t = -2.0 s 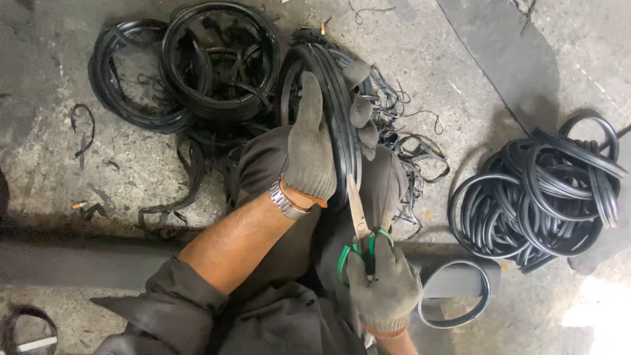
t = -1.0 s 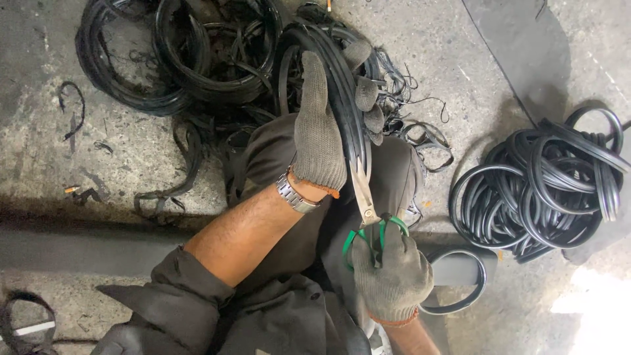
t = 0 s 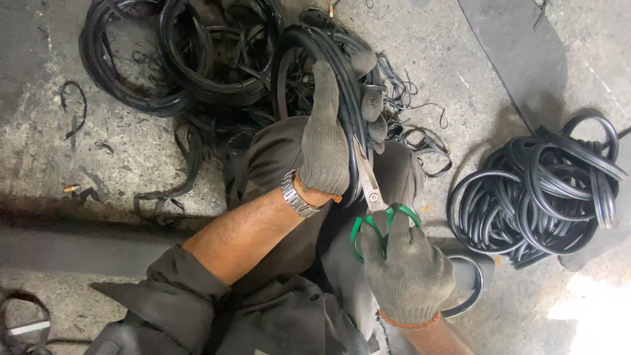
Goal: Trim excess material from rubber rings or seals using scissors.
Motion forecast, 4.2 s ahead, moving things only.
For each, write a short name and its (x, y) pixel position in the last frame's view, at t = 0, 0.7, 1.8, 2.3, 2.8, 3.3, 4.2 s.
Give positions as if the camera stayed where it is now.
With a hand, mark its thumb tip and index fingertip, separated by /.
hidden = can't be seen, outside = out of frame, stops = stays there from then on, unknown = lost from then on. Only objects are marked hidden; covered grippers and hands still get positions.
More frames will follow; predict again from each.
green-handled scissors: (376, 202) (373, 204) (374, 200) (371, 201) (372, 193) (378, 183) (380, 174)
left hand: (321, 71)/(369, 65) (329, 82)/(379, 78) (338, 87)/(381, 83) (329, 83)/(382, 83) (334, 85)/(381, 83) (336, 100)/(369, 108) (341, 94)/(382, 97)
right hand: (367, 225)/(388, 210) (363, 225)/(393, 205) (364, 226)/(399, 207) (358, 223)/(386, 212) (360, 218)/(395, 202) (368, 206)/(394, 195) (371, 200)/(399, 191)

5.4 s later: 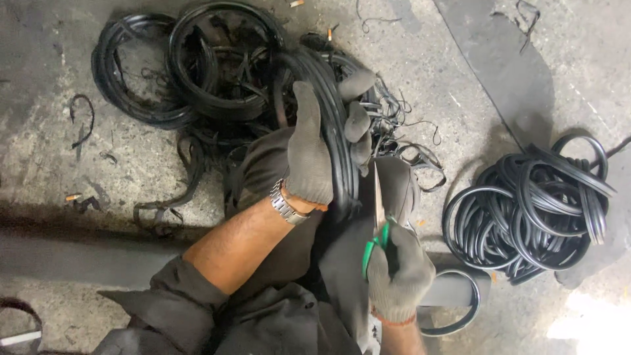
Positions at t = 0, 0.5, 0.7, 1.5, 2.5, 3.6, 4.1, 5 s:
green-handled scissors: (380, 227) (358, 233) (358, 227) (357, 214) (362, 199) (367, 198) (371, 210) (376, 191)
bunch of black rubber rings: (317, 130) (299, 123) (299, 123) (297, 121) (304, 121) (307, 123) (307, 122) (316, 125)
left hand: (296, 89)/(368, 78) (277, 81)/(340, 70) (278, 80)/(339, 70) (294, 80)/(341, 86) (320, 93)/(363, 99) (326, 103)/(375, 105) (326, 107)/(377, 107) (331, 116)/(387, 115)
right hand: (378, 244)/(387, 226) (351, 251)/(375, 233) (350, 245)/(375, 227) (351, 238)/(367, 224) (356, 228)/(383, 208) (357, 225)/(385, 205) (366, 233)/(387, 218) (370, 215)/(389, 205)

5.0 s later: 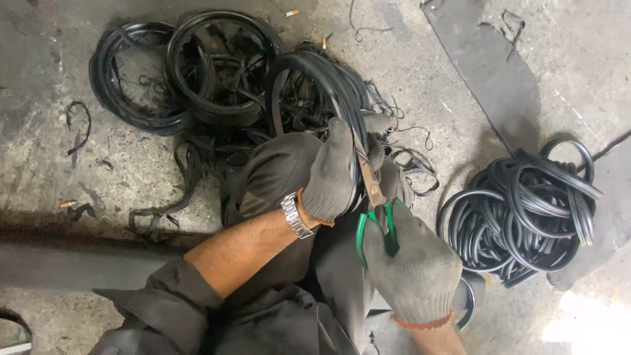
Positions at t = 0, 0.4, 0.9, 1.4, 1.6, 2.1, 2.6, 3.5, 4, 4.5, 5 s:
green-handled scissors: (376, 197) (375, 234) (401, 158) (363, 210) (364, 238) (357, 242) (357, 232) (361, 217) (366, 213) (362, 225) (363, 208)
bunch of black rubber rings: (318, 132) (323, 132) (338, 131) (319, 138) (303, 135) (300, 138) (301, 137) (306, 135) (312, 137) stops
left hand: (334, 124)/(386, 124) (331, 120)/(388, 125) (347, 144)/(388, 131) (298, 86)/(357, 84) (290, 88)/(344, 81) (290, 90)/(342, 80) (294, 93)/(343, 85) (312, 95)/(363, 92) (317, 104)/(369, 103) (319, 103)/(370, 103) (324, 108)/(371, 107)
right hand: (369, 221)/(387, 211) (371, 257)/(384, 241) (376, 193)/(393, 166) (365, 236)/(373, 211) (366, 263)/(380, 237) (350, 266)/(375, 246) (349, 254)/(373, 236) (354, 243)/(380, 224) (361, 234)/(384, 216) (356, 250)/(382, 230) (357, 230)/(381, 214)

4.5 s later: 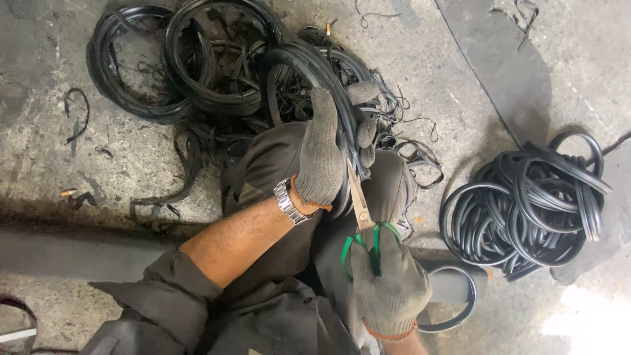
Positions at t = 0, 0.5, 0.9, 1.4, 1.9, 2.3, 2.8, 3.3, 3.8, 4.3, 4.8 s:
green-handled scissors: (364, 221) (365, 204) (376, 182) (398, 170) (359, 197) (355, 231) (357, 220) (360, 208) (394, 189) (367, 178) (365, 225)
bunch of black rubber rings: (312, 128) (314, 129) (323, 131) (333, 135) (321, 136) (305, 125) (305, 126) (310, 127) (324, 133) (332, 137) (310, 126)
left hand: (320, 95)/(373, 95) (325, 100)/(374, 99) (338, 116)/(378, 120) (344, 126)/(385, 136) (301, 90)/(354, 104) (295, 95)/(358, 81) (297, 96)/(354, 88) (308, 104)/(368, 95) (332, 123)/(377, 123) (313, 97)/(382, 114) (298, 92)/(364, 89)
right hand: (357, 246)/(384, 227) (358, 227)/(383, 211) (371, 212)/(394, 192) (374, 206)/(391, 180) (351, 228)/(365, 204) (351, 254)/(374, 234) (349, 242)/(375, 226) (354, 235)/(380, 217) (397, 216)/(410, 196) (348, 212)/(360, 186) (361, 246)/(381, 224)

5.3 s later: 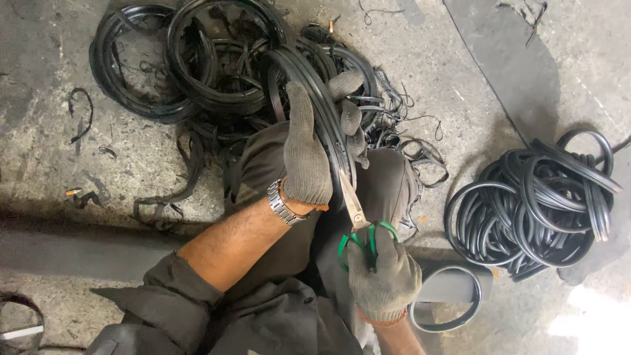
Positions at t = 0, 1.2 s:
left hand: (297, 93)/(354, 84) (305, 103)/(360, 95)

